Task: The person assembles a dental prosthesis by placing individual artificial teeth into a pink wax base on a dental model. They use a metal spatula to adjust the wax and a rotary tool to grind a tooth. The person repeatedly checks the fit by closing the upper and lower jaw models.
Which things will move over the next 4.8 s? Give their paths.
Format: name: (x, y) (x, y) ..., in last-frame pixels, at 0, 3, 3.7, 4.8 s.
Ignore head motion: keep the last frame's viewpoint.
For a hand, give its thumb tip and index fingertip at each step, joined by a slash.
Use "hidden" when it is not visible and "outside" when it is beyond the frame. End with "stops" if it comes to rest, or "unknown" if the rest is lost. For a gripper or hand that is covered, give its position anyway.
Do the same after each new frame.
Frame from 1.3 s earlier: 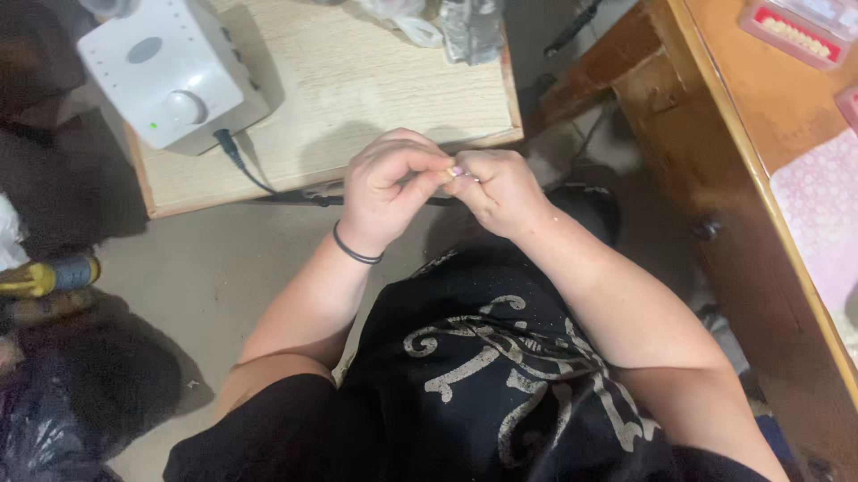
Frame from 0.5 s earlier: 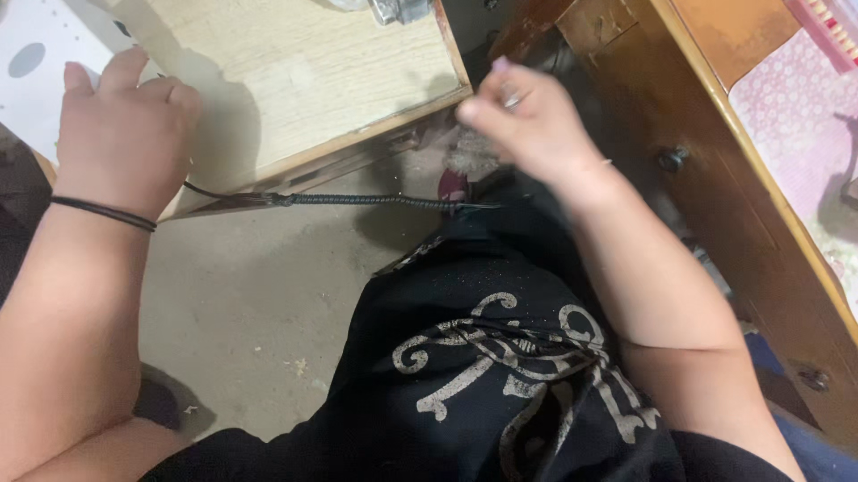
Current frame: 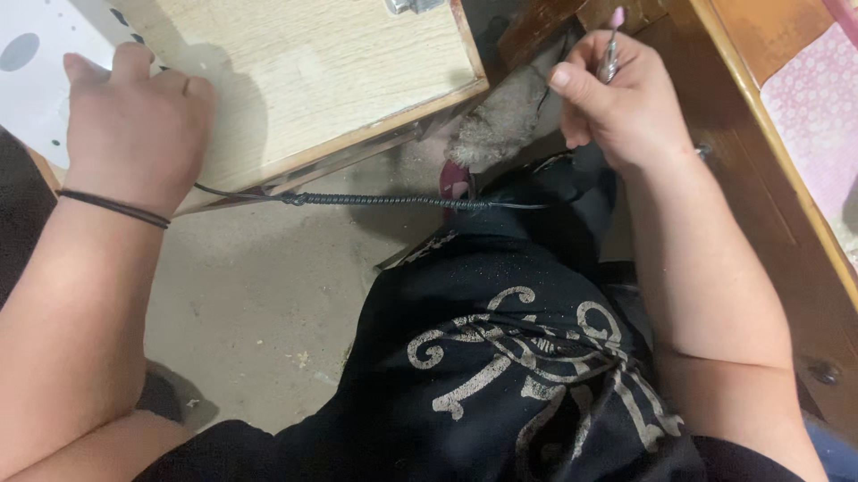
rotary grinding handpiece: (609, 67) outside outside hidden
hinged articulator with upper and lower jaw models: hidden (660, 11) (660, 11) (783, 56)
metal wax spatula: hidden (851, 92) (851, 92) outside
left hand: (163, 126)/(177, 111) outside outside (559, 25)/outside
right hand: (547, 72)/(576, 85) outside/(840, 177) outside outside

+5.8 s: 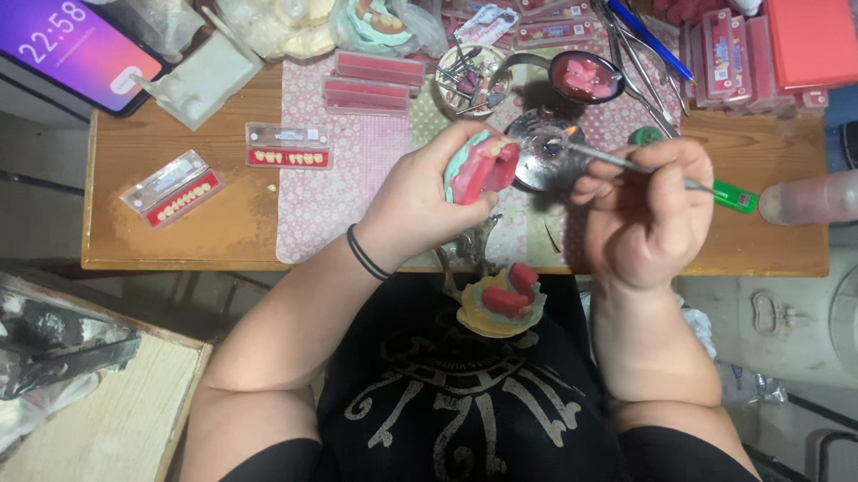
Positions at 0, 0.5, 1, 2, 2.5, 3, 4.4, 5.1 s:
hinged articulator with upper and lower jaw models: (483, 234) (475, 233) (430, 180) (432, 185) (426, 177) (433, 175) (428, 185) (421, 185)
metal wax spatula: (633, 165) (688, 129) (668, 128) (685, 167) (633, 174) (633, 176) (629, 176) (544, 243)
left hand: (491, 198)/(496, 146) (494, 201)/(483, 133) (422, 124)/(373, 72) (408, 145)/(350, 76) (412, 155)/(350, 88) (418, 158)/(367, 102) stops
right hand: (669, 162)/(645, 161) (717, 130)/(701, 123) (702, 130)/(683, 126) (700, 164)/(668, 144) (638, 164)/(621, 158) (637, 168)/(621, 160) (635, 171)/(621, 164) (549, 250)/(527, 231)

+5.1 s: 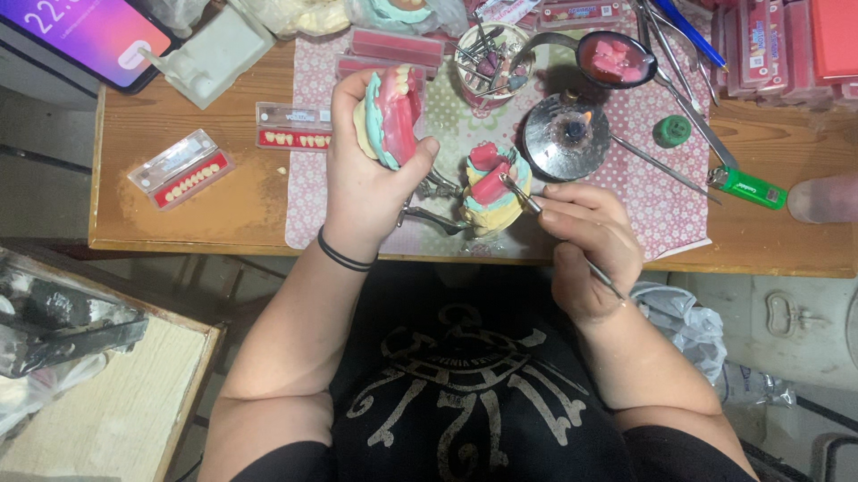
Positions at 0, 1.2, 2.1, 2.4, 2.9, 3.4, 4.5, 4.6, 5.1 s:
hinged articulator with upper and lower jaw models: (440, 167) (439, 165) (438, 164) (434, 162) (433, 164) (424, 161) (414, 155) stops
metal wax spatula: (563, 234) (560, 231) (645, 194) (707, 144) (646, 165) (653, 177) stops
small artificial tooth: (282, 170) (282, 170) (282, 170) (282, 170) (282, 170) (282, 170) (282, 170) (282, 170) (334, 180)
left hand: (432, 142)/(377, 82) (427, 140)/(375, 84) (425, 140)/(376, 83) (422, 142)/(384, 82) (426, 144)/(400, 75) (418, 136)/(408, 66) (233, 144)/(234, 146) (259, 165)/(264, 166) (273, 173)/(268, 172)
right hand: (568, 242)/(544, 221) (564, 236)/(543, 220) (649, 192)/(637, 178) (690, 141)/(688, 123) (661, 176)/(660, 170) (492, 258)/(514, 169) (431, 248)/(462, 153) stops

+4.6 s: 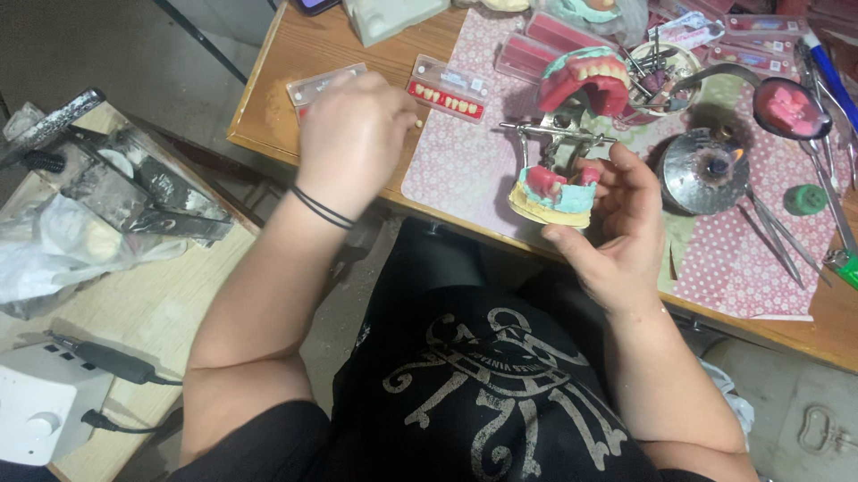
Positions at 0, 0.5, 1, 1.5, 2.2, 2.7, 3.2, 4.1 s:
small artificial tooth: (418, 123) (477, 144) (557, 172) (557, 185) stops
left hand: (408, 111)/(408, 113) (417, 122)/(414, 119) (551, 171)/(561, 162) (545, 180)/(557, 166) (543, 180)/(563, 171) (546, 181)/(558, 174) (556, 181)/(565, 179) (547, 180)/(560, 171)

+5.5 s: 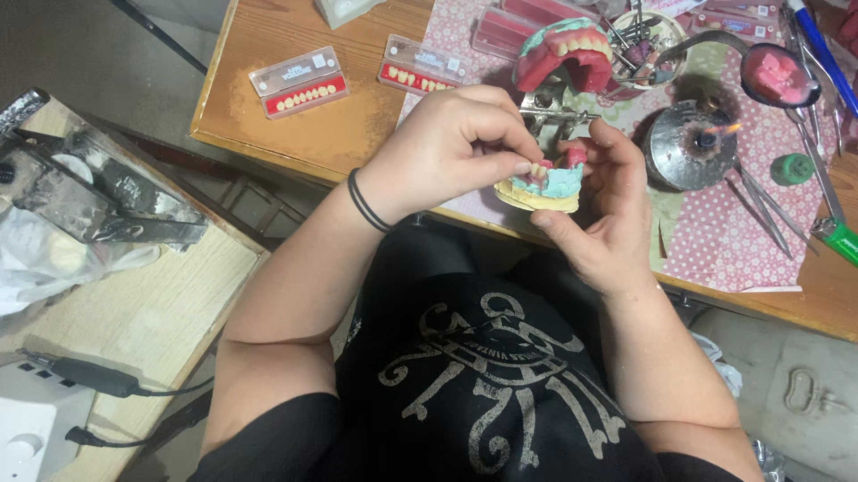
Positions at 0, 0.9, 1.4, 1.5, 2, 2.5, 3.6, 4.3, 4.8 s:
small artificial tooth: (536, 170) (541, 172) (582, 181) (589, 174) (591, 174) (568, 183) (542, 182) (531, 182) (532, 182)
left hand: (529, 163)/(540, 162) (530, 166)/(539, 166) (561, 185)/(574, 168) (569, 182)/(580, 165) (586, 175)/(593, 167) (562, 183)/(555, 182) (536, 189)/(547, 166) (541, 186)/(541, 174) (541, 187)/(542, 175)
right hand: (540, 217)/(597, 128) (540, 217)/(595, 128) (594, 218)/(611, 129) (601, 215)/(612, 128) (603, 212)/(613, 130) (571, 220)/(592, 130) (547, 221)/(592, 136) (522, 227)/(572, 134) (524, 226)/(574, 133)

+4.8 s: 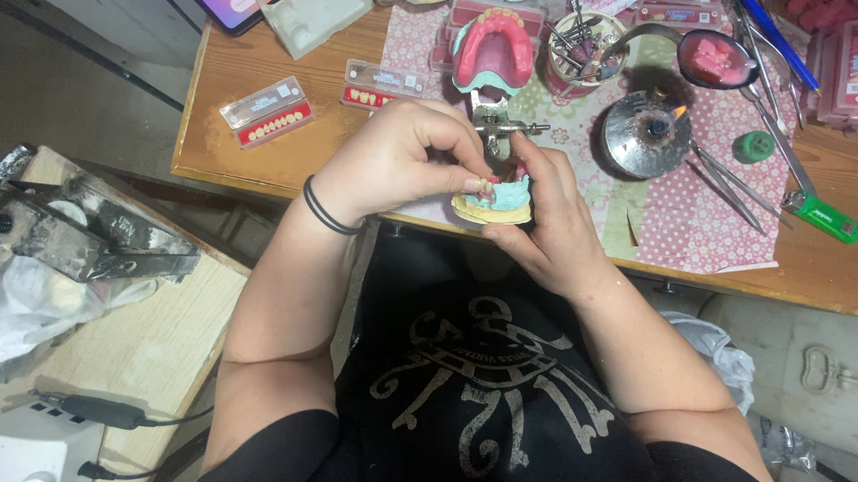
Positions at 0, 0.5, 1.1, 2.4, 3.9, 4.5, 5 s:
hinged articulator with upper and lower jaw models: (493, 126) (492, 126) (492, 127) (505, 143) (588, 197) (580, 197) (579, 198)
metal wax spatula: (744, 187) (744, 187) (744, 187) (733, 176) (748, 180) (706, 202) (711, 204)
small artificial tooth: (484, 185) (483, 184) (483, 185) (482, 192) (589, 257) stops
left hand: (489, 188)/(488, 176) (486, 185)/(489, 175) (489, 189)/(489, 174) (501, 131)/(508, 44) (604, 168)/(644, 119) (609, 166)/(641, 115) (606, 165)/(634, 115)
right hand: (482, 227)/(520, 134) (483, 228)/(520, 133) (485, 228)/(520, 134) (703, 213)/(747, 184) (754, 174)/(726, 145) (706, 197)/(679, 184) (700, 188)/(673, 181)

